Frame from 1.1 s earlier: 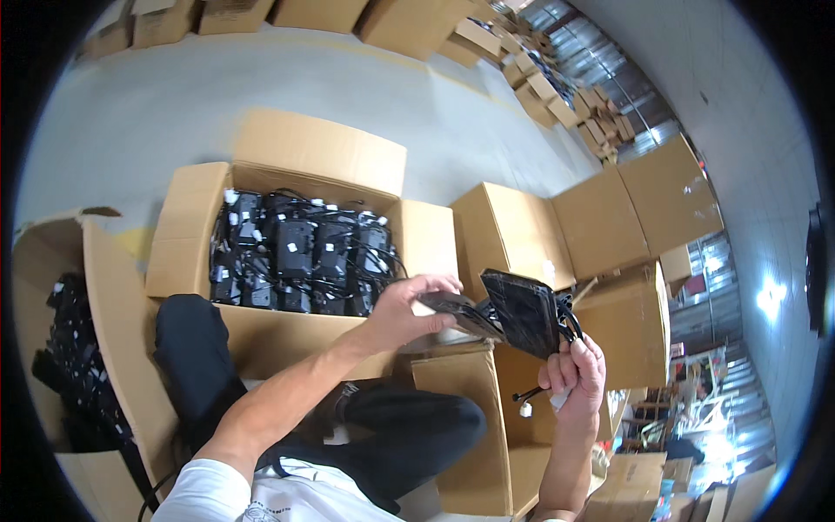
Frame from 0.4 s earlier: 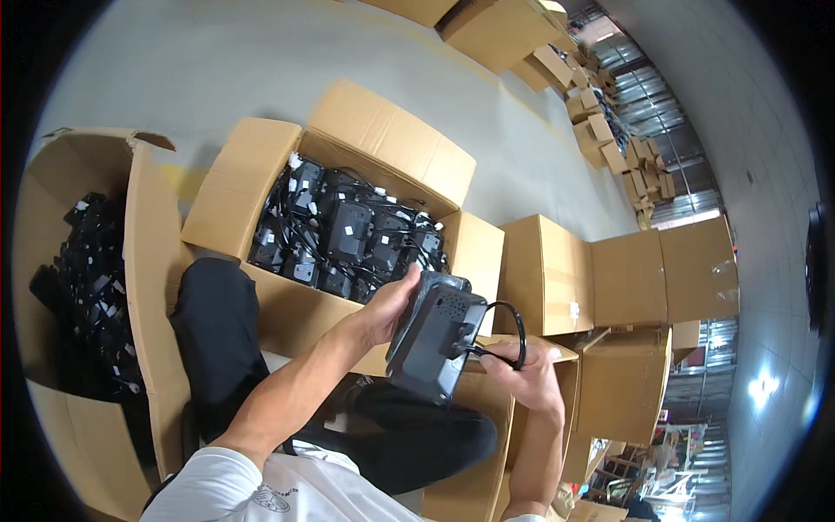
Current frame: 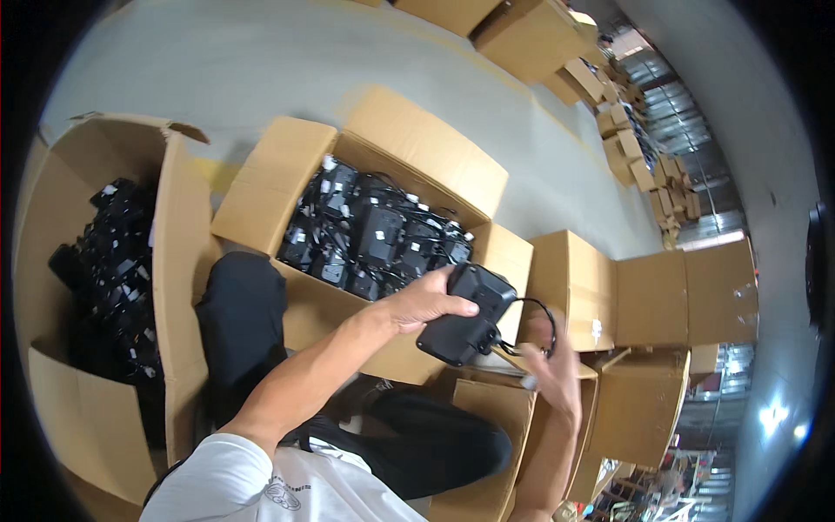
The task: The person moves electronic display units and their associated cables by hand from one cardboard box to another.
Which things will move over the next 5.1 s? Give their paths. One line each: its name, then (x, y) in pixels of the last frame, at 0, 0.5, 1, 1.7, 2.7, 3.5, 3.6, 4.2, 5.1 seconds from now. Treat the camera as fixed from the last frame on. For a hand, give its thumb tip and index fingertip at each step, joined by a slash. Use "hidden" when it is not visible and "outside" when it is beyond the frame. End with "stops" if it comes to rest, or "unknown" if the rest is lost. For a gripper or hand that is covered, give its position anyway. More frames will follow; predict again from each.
black display unit with cable: (466, 315) (428, 254) (354, 223) hidden hidden (366, 220) stops
black display unit with cable: hidden hidden hidden (459, 445) (458, 439) (536, 426) (543, 429) (592, 390) (469, 302)
black display unit with cable: hidden hidden hidden (454, 389) (454, 389) (534, 400) (541, 402) (503, 297) hidden
left hand: (479, 312)/(489, 285) (441, 237)/(440, 227) (349, 215)/(333, 209) (419, 320)/(407, 316) (419, 313)/(407, 312) (452, 317)/(445, 317) (466, 333)/(461, 328) (509, 297)/(509, 293) (479, 300)/(486, 294)
right hand: (531, 346)/(551, 319) (445, 296)/(455, 257) (488, 304)/(496, 276) (451, 455)/(459, 450) (434, 436)/(430, 428) (510, 432)/(522, 423) (516, 435)/(530, 426) (580, 388)/(585, 375) (513, 300)/(518, 271)

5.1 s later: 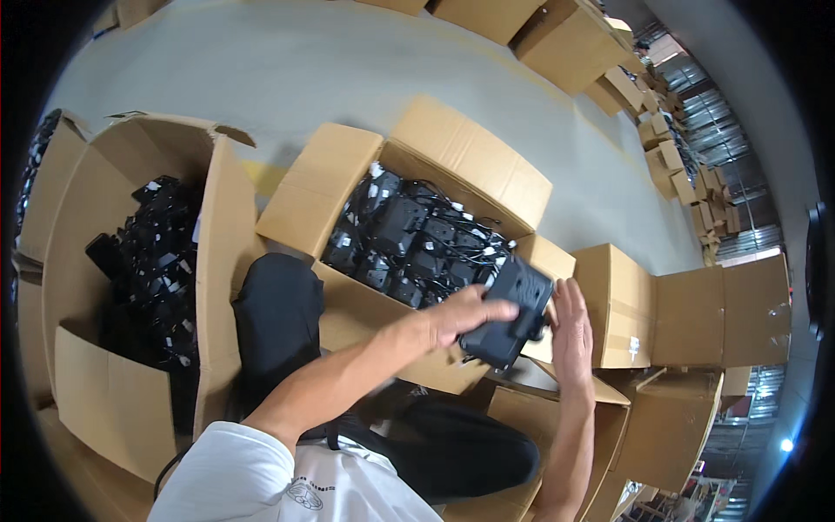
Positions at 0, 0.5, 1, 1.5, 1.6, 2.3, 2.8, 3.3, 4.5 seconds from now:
black display unit with cable: (509, 312) (394, 203) (374, 226) (373, 217) (360, 215) (389, 212) stops
large open cardboard box: (548, 437) (548, 437) (548, 437) (548, 437) (548, 437) (548, 437) (557, 460) (570, 472) (583, 449)
left hand: (519, 311)/(526, 305) (389, 186)/(382, 182) (365, 225)/(381, 197) (344, 223)/(345, 234) (339, 214)/(347, 225) (360, 224)/(359, 233) (347, 209)/(342, 219) (306, 184)/(290, 178) (464, 328)/(453, 324)
right hand: (552, 312)/(558, 283) (420, 251)/(422, 241) (384, 266)/(385, 264) (368, 216)/(376, 232) (363, 216)/(374, 228) (376, 239)/(371, 250) (521, 357)/(520, 349) (534, 399)/(520, 401) (520, 317)/(532, 313)

